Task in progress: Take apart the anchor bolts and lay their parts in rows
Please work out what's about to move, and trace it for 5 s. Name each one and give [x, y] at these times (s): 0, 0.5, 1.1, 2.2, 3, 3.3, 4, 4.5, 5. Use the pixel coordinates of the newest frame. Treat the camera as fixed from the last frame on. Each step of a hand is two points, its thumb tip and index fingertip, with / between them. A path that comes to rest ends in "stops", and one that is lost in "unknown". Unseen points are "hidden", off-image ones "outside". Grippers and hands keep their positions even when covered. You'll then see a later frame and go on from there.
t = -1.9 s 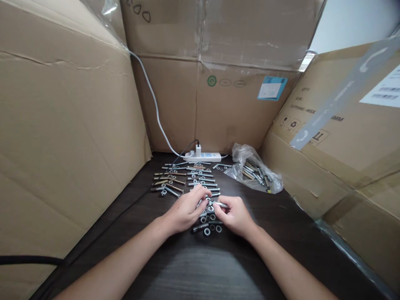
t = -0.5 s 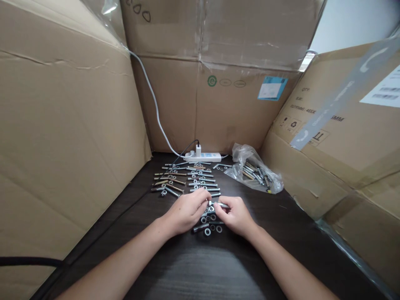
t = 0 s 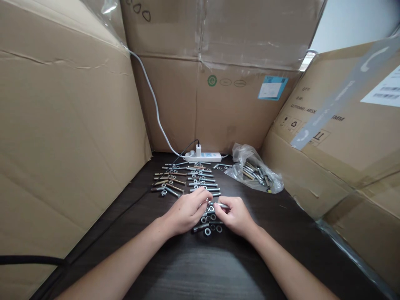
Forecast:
left hand: [206, 203]/[212, 206] [209, 207]/[210, 208] [210, 203]/[203, 213] [212, 198]/[207, 205] [211, 199]/[206, 204] [209, 204]/[205, 206] [208, 201]/[205, 206] [206, 200]/[205, 203] [212, 199]/[208, 206]
right hand: [214, 206]/[226, 215] [214, 206]/[227, 215] [212, 207]/[224, 217] [209, 209]/[220, 215] stops

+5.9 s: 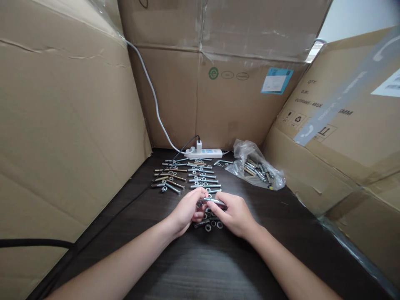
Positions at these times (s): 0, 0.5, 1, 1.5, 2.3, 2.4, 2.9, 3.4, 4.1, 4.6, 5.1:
silver anchor bolt: [214, 201] [212, 197] [210, 196] [217, 206] [177, 215] [175, 211] [166, 194] [173, 195] [173, 195] [173, 195] hidden
silver anchor sleeve: [201, 201] [203, 200] [204, 200] [206, 200] [157, 201] [156, 198] [152, 195] stops
left hand: [207, 197]/[206, 198] [209, 194]/[206, 196] [210, 193]/[205, 195] [215, 201]/[210, 206] [153, 202]/[153, 203] [150, 201]/[151, 201] [150, 196]/[152, 194] [155, 211]/[161, 213] [157, 207]/[162, 212] [163, 202]/[168, 206] [185, 186]/[189, 191]
right hand: [210, 203]/[220, 211] [213, 200]/[220, 210] [211, 202]/[216, 209] [211, 207]/[212, 208] [180, 219]/[176, 215] [171, 215]/[169, 212] [170, 201]/[169, 199] [211, 201]/[212, 204] [217, 201]/[216, 204] [229, 189]/[228, 193] [269, 181]/[272, 175]

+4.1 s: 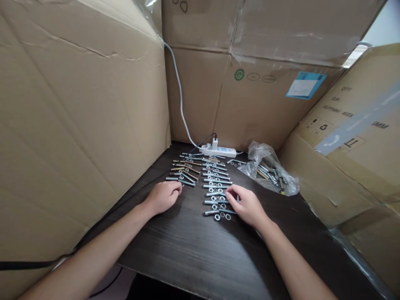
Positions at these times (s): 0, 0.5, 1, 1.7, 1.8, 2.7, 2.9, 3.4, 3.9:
left hand: [175, 190]/[178, 195] [181, 186]/[184, 191] [201, 176]/[204, 181] [203, 180]/[206, 186] [204, 180]/[207, 187] [206, 183]/[208, 189] [206, 184]/[209, 190] [208, 185]/[210, 191] [208, 186]/[214, 188]
right hand: [228, 194]/[227, 197] [241, 184]/[239, 189] [281, 185]/[285, 180] [280, 180]/[289, 176] [277, 178]/[286, 173] [267, 172]/[269, 169] [271, 172]/[271, 169] [273, 174]/[272, 174] [270, 170]/[269, 172]

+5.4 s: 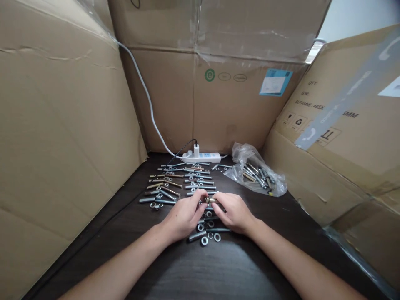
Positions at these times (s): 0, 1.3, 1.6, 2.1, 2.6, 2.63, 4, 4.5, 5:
brass anchor bolt: [211, 200] [222, 192] [221, 192] [224, 190] [227, 191] [226, 191] [226, 191] [227, 191] [230, 187]
left hand: [205, 204]/[208, 199] [213, 194]/[217, 194] [214, 192]/[216, 193] [214, 194]/[220, 192] [212, 195]/[222, 191] [212, 195]/[221, 191] [216, 193]/[220, 191] [216, 194]/[222, 192] [220, 187]/[223, 187]
right hand: [213, 204]/[215, 207] [217, 195]/[225, 201] [218, 194]/[225, 201] [220, 192]/[227, 200] [221, 192]/[229, 200] [221, 192]/[228, 200] [221, 192]/[228, 200] [221, 192]/[228, 200] [224, 188]/[230, 197]

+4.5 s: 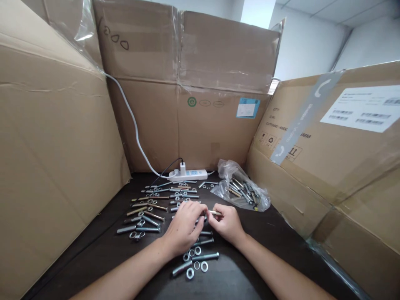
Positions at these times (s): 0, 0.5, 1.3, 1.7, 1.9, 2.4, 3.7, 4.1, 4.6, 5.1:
brass anchor bolt: [214, 212] [216, 208] [220, 205] [220, 206] [219, 206] [221, 200] [219, 205] [220, 204] [223, 200] [217, 198]
left hand: [202, 217]/[208, 214] [206, 208]/[209, 207] [207, 204]/[213, 205] [207, 204]/[213, 204] [208, 206]/[213, 205] [213, 205]/[216, 199] [211, 208]/[208, 206] [209, 207]/[210, 207] [208, 206]/[209, 206] [208, 204]/[208, 204]
right hand: [208, 214]/[215, 222] [211, 208]/[217, 218] [216, 205]/[222, 213] [215, 205]/[221, 213] [215, 206]/[221, 213] [218, 200]/[226, 212] [217, 206]/[223, 212] [217, 205]/[223, 209] [218, 201]/[224, 205] [220, 198]/[223, 210]

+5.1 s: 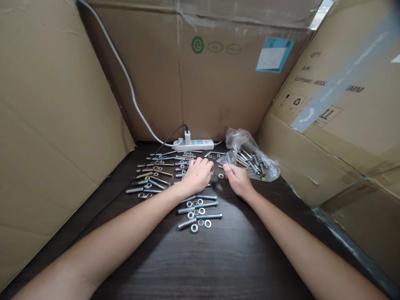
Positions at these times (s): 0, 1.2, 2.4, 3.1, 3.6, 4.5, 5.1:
brass anchor bolt: [222, 167] [219, 170] [217, 161] [212, 159] stops
left hand: [211, 172]/[211, 172] [214, 171]/[214, 170] [206, 158]/[206, 158] [178, 184]/[183, 185] [179, 185]/[185, 187] [173, 184]/[182, 184] [170, 180]/[177, 183]
right hand: [225, 166]/[227, 178] [223, 171]/[218, 173] [224, 159]/[217, 158] [220, 172]/[211, 165] [236, 160]/[232, 155] [265, 171]/[264, 167] [262, 174]/[265, 175]

